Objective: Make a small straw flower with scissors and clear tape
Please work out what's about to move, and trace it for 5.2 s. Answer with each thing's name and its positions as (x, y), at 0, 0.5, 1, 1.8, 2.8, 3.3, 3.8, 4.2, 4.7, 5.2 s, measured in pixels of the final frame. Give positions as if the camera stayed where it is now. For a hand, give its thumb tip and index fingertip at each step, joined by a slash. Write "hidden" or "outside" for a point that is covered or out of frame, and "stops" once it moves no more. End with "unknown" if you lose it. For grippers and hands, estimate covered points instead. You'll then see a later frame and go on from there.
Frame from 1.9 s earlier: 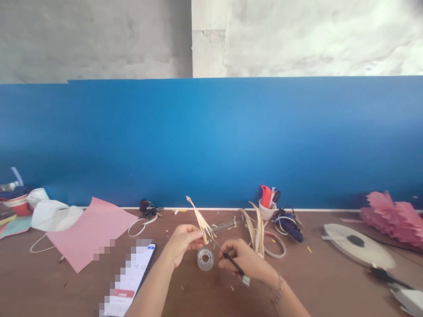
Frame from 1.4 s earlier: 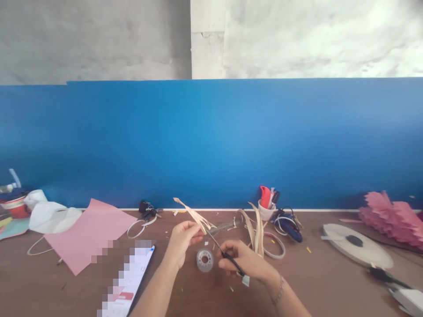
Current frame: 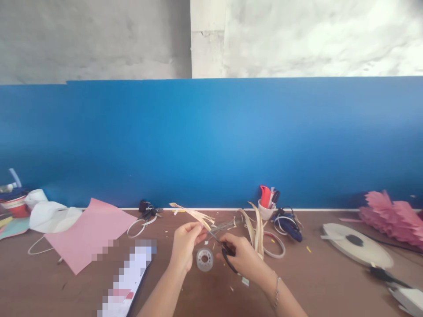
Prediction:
left hand: (204, 224)/(205, 226) (205, 224)/(205, 226) (205, 223)/(206, 225) (204, 224)/(205, 225) (195, 217)/(199, 219) (196, 217)/(196, 222) (197, 218)/(197, 221) (198, 218)/(197, 220) (199, 219)/(198, 221) (199, 220)/(198, 223)
right hand: (222, 255)/(221, 252) (223, 256)/(222, 251) (226, 254)/(221, 251) (227, 253)/(221, 250) (232, 253)/(223, 249) (232, 255)/(223, 253) stops

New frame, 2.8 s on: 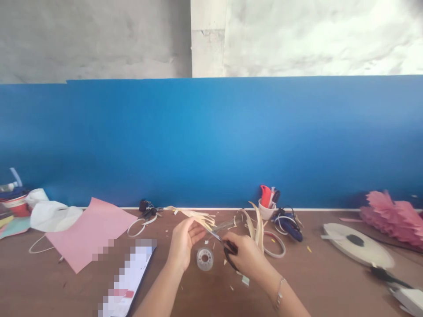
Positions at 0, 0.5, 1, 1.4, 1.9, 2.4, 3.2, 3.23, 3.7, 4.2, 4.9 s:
black-handled scissors: (224, 244) (224, 246) (224, 246) (225, 246) (225, 246) (225, 248) (229, 252) (229, 252) (231, 254) (231, 234) (232, 233)
fringed straw husk piece: (196, 217) (192, 212) (192, 211) (192, 211) (193, 213) (195, 216) (201, 224) (201, 224) (201, 227) stops
left hand: (196, 217)/(199, 219) (196, 217)/(197, 221) (197, 217)/(197, 221) (198, 217)/(197, 219) (199, 218)/(199, 221) (199, 220)/(199, 223) (204, 229)/(204, 231) (204, 230)/(204, 231) (204, 231)/(203, 234) (205, 231)/(207, 234) (209, 230)/(210, 233)
right hand: (232, 252)/(223, 249) (233, 255)/(224, 252) (230, 254)/(224, 252) (229, 255)/(223, 253) (229, 256)/(223, 252) (230, 256)/(225, 256) (231, 262)/(229, 261) (231, 262)/(230, 261) (233, 271)/(230, 265) (221, 243)/(225, 230) (224, 243)/(226, 232)

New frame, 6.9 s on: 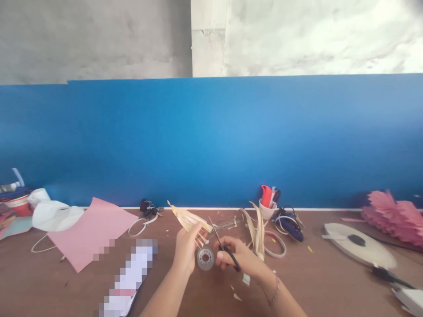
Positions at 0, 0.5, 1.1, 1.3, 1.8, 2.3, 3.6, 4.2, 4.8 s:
black-handled scissors: (222, 245) (222, 245) (222, 245) (223, 245) (224, 246) (224, 247) (226, 252) stops
right hand: (217, 255)/(217, 250) (215, 254)/(216, 252) (216, 253)/(218, 252) (215, 252)/(219, 253) (216, 254)/(219, 253) (217, 254)/(221, 256) (221, 265)/(223, 260) (222, 267)/(225, 261) (223, 268)/(225, 261)

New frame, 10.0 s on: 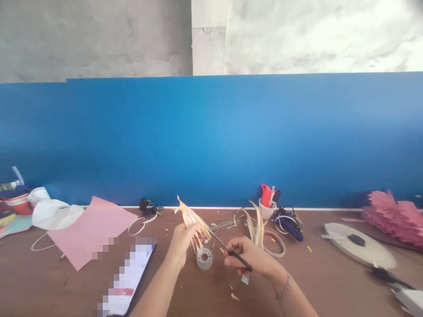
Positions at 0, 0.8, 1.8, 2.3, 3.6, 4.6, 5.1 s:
black-handled scissors: (228, 250) (229, 252) (241, 255) (223, 265) (227, 245) (219, 241) (219, 242)
left hand: (201, 225)/(203, 228) (205, 230)/(207, 234) (206, 229)/(207, 230) (197, 224)/(197, 223) (198, 223)/(195, 223) (202, 225)/(203, 225) (202, 226)/(202, 226)
right hand: (224, 263)/(227, 260) (226, 266)/(228, 262) (237, 264)/(239, 260) (219, 283)/(218, 277) (222, 254)/(222, 252) (209, 244)/(214, 249) (208, 247)/(215, 251)

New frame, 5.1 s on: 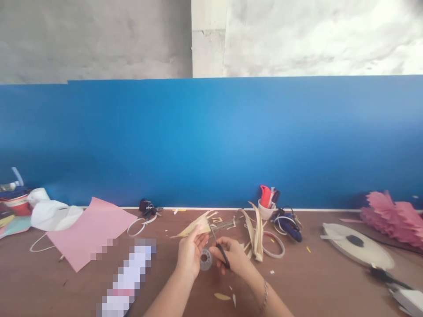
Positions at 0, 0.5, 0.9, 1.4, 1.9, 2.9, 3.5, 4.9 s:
black-handled scissors: (219, 243) (220, 243) (231, 233) (232, 232) (214, 251) stops
fringed straw husk piece: (197, 226) (199, 229) (206, 232) (207, 227) (192, 221) stops
left hand: (201, 226)/(202, 227) (204, 229)/(204, 229) (213, 239)/(215, 236) (213, 231)/(214, 232) (200, 224)/(200, 226) stops
right hand: (207, 248)/(215, 251) (209, 245)/(215, 250) (219, 238)/(223, 230) (219, 235)/(226, 228) (205, 259)/(208, 256) (203, 253)/(208, 256) stops

